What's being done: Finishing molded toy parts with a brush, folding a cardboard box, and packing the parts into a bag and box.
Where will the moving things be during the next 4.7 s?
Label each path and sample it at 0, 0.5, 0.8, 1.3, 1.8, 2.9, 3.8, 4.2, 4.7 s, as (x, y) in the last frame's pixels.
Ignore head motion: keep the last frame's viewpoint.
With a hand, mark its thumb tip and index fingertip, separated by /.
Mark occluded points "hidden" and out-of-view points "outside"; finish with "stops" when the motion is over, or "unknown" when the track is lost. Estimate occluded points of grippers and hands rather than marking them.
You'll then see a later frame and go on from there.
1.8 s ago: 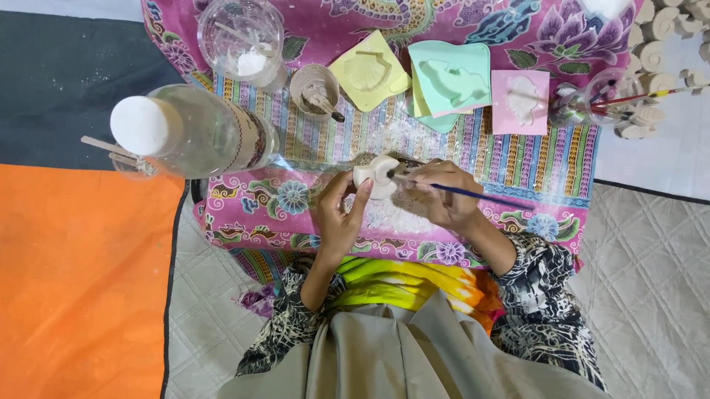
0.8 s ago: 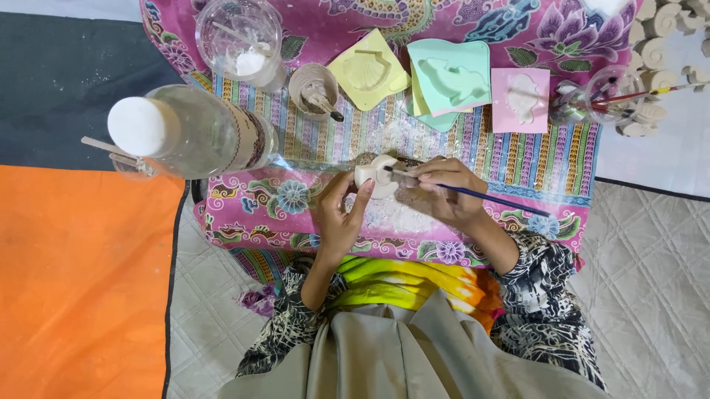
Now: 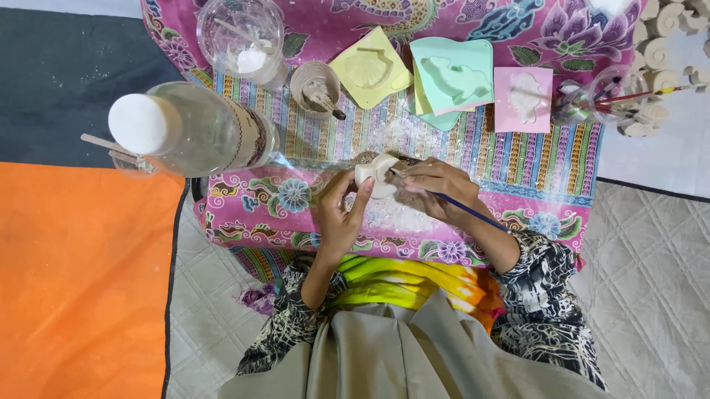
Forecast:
blue-handled paintbrush: (449, 201) (459, 190) (458, 187) (460, 190) (467, 183) (486, 135) outside (693, 106) outside
spiral shell plaster piece: (378, 175) (377, 174) (374, 174) (376, 174) (390, 171) (401, 185) (396, 186) (396, 184) (388, 175)
left hand: (367, 182)/(371, 176) (363, 181)/(367, 174) (358, 178)/(365, 172) (362, 179)/(366, 173) (380, 189)/(371, 174) (381, 199)/(393, 201) (386, 195)/(383, 204) (384, 192)/(382, 200) (376, 192)/(374, 189)
right hand: (414, 188)/(408, 182) (423, 177)/(420, 175) (424, 176)/(422, 172) (424, 180)/(423, 181) (433, 180)/(439, 179) (447, 146)/(453, 124) outside (677, 92)/(662, 103) (704, 86)/(683, 97)

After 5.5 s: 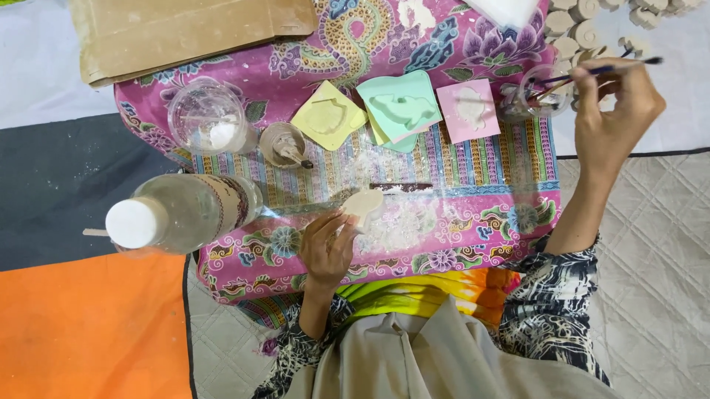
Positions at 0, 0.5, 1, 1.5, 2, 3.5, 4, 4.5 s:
blue-handled paintbrush: (597, 71) (573, 72) (552, 69) stops
spiral shell plaster piece: (361, 206) (363, 207) (358, 205) (355, 206) (353, 206) (387, 206) (417, 11) outside
plaster-stained dark knife: (401, 186) (401, 186) (401, 186) (397, 190) (532, 155) (532, 145) stops
left hand: (357, 226)/(351, 222) (356, 221)/(351, 218) (349, 224)/(344, 220) (346, 223)/(342, 216) (347, 224)/(340, 218) (376, 215)/(368, 205) (392, 227)/(389, 221) (396, 230)/(393, 226)
right hand: (582, 61)/(584, 63) (555, 56)/(555, 68) (605, 116)/(598, 120) (399, 197)/(396, 187) (517, 149)/(533, 153) (390, 232)/(387, 192) (394, 40)/outside outside

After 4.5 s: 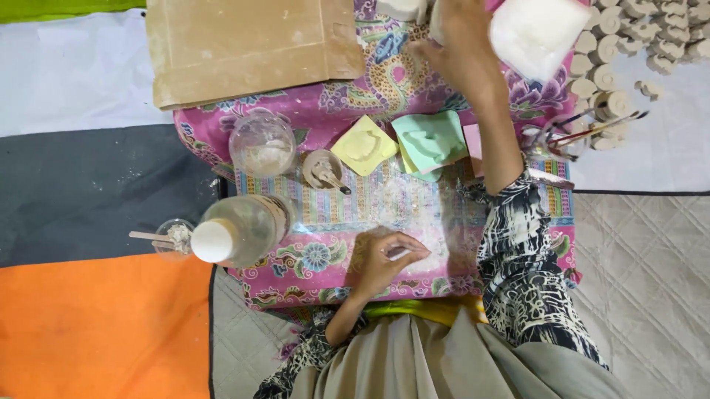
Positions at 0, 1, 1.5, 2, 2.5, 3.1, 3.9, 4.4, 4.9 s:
spiral shell plaster piece: (439, 22) (466, 46) stops
brown foldable cardboard box: (255, 42) (261, 43) (337, 77) (426, 116) (531, 163) (455, 159) (473, 213) (475, 188) (533, 201)
left hand: (423, 255)/(420, 251) (412, 262)/(411, 256) (419, 266)/(417, 264) (430, 272)/(432, 268) (442, 291)/(417, 218) (398, 236)/(377, 222) (383, 243)/(380, 228) (395, 232)/(383, 229) (360, 314)/(360, 257)
right hand: (402, 42)/outside (303, 57)/(268, 30) unknown

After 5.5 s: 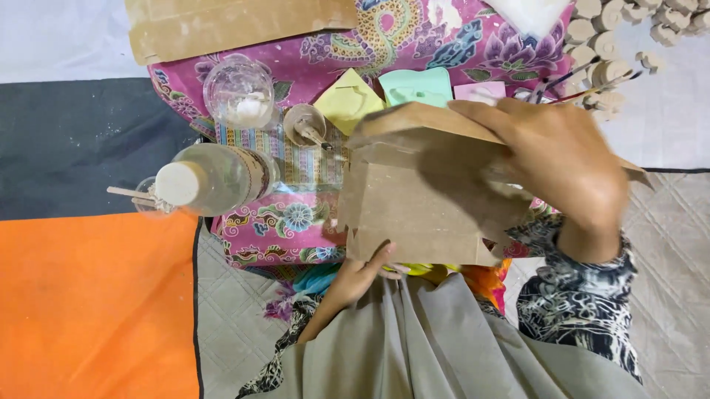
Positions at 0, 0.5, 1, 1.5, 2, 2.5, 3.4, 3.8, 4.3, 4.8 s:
brown foldable cardboard box: (444, 177) (429, 163) (423, 164) (423, 167) (414, 166) (420, 166) (421, 160) (419, 160) stops
small plaster-coated cup with stirrer: (304, 125) (304, 125) (301, 122) (296, 112) stops
left hand: (394, 248)/(395, 250) (333, 222)/(337, 218) (311, 143)/(291, 132) (310, 134)/(285, 125) (335, 180)/(325, 181) (335, 186)/(328, 190) (334, 181)/(326, 175) (334, 182)/(323, 173) (333, 185)/(328, 178) (347, 186)/(350, 174)
right hand: (513, 149)/(460, 102) (475, 100)/(409, 80) (452, 119)/(421, 112) (459, 124)/(428, 108) (448, 107)/(429, 106) (451, 101)/(467, 73) (503, 160)/(516, 150) (416, 195)/(418, 176) (357, 184)/(341, 165) (364, 172)/(350, 158)

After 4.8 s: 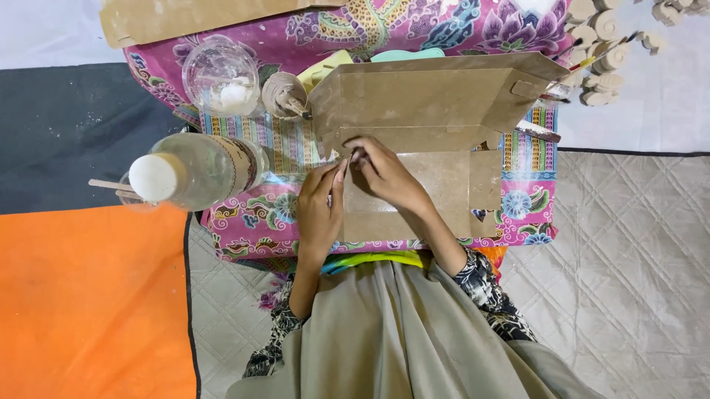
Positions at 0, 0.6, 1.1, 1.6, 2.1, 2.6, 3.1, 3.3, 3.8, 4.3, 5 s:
left hand: (341, 175)/(345, 163) (348, 221)/(337, 180) (332, 162)/(324, 145) (335, 152)/(333, 135) (334, 161)/(335, 145) (332, 158)/(333, 143) (335, 165)/(336, 150) (336, 164)/(335, 150) (343, 175)/(344, 168) (344, 179)/(343, 174) (360, 187)/(350, 170)
right hand: (359, 159)/(345, 146) (354, 172)/(353, 165) (353, 170)/(349, 175) (353, 169)/(347, 177) (346, 166)/(343, 164) (347, 166)/(347, 178) (350, 164)/(351, 178) (350, 163)/(352, 174) (352, 157)/(348, 166) (347, 157)/(346, 168) (391, 159)/(391, 154)

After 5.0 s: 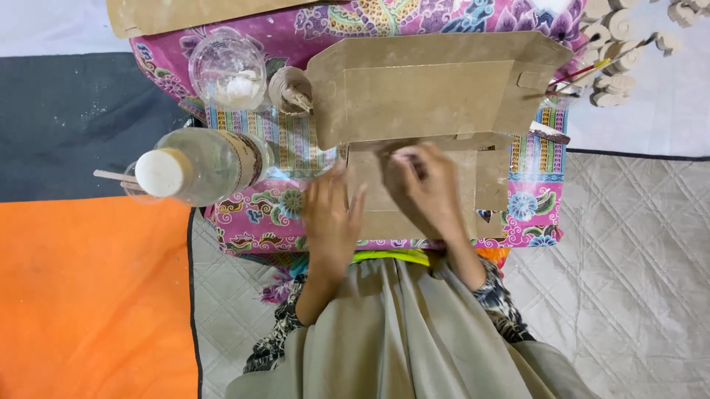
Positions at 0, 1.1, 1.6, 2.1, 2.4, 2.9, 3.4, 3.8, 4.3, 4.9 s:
left hand: (364, 188)/(354, 170) (493, 193)/(480, 171) (478, 191)/(477, 178) (475, 191)/(477, 178) (480, 191)/(479, 178) (483, 193)/(485, 183) (479, 195)/(481, 193) (478, 195)/(477, 193) (476, 192)/(476, 188) (360, 230)/(338, 210)
right hand: (396, 159)/(396, 155) (506, 149)/(504, 149) (502, 152)/(497, 149) (500, 147)/(497, 141) (504, 148)/(495, 146) (501, 151)/(495, 150) (496, 161)/(492, 160) (495, 164)/(493, 159) (490, 167)/(490, 166) (362, 189)/(370, 183)

